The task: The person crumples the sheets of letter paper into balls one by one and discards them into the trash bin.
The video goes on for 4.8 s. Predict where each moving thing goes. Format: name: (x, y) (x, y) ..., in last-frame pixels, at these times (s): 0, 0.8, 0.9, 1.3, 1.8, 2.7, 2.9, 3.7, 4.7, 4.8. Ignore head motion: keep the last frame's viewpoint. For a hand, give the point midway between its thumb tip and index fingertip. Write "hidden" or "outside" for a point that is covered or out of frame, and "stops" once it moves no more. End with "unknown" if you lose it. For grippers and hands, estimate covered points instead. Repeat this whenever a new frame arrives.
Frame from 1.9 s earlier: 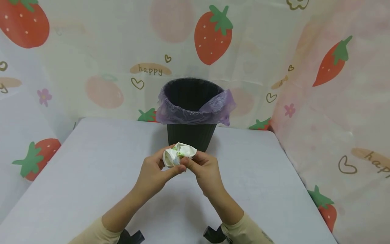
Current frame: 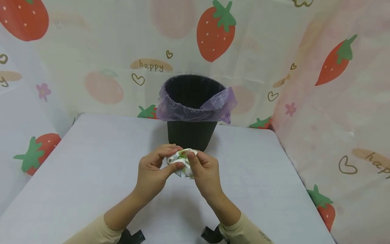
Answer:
crumpled white letter paper: (183, 162) (185, 162) (187, 161) (183, 158) (184, 162) (183, 163) (181, 160) (186, 157) (175, 153) (173, 151)
left hand: (179, 156) (183, 159) (186, 162) (183, 158) (184, 160) (185, 160) (181, 155) (183, 156) (175, 149) (172, 146)

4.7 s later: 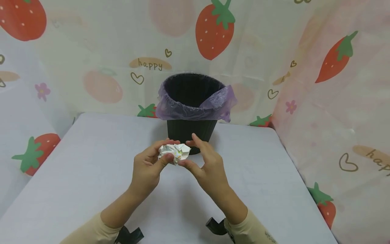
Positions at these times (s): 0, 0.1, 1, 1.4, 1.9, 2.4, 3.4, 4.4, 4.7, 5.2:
crumpled white letter paper: (174, 152) (172, 150) (181, 159) (185, 160) (181, 156) (184, 157) (195, 147) (194, 148) (195, 147) (203, 140)
left hand: (174, 148) (172, 145) (183, 155) (182, 159) (181, 155) (181, 154) (165, 110) (170, 90) stops
right hand: (184, 147) (182, 149) (175, 154) (175, 157) (180, 153) (182, 155) (192, 145) (192, 145) (193, 145) (202, 138)

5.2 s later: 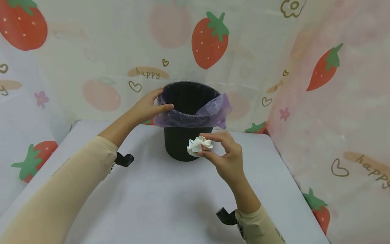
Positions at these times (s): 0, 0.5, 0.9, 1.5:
crumpled white letter paper: (199, 146) (206, 119) (207, 98) (202, 70)
right hand: (198, 144) (204, 119) (204, 98) (198, 75)

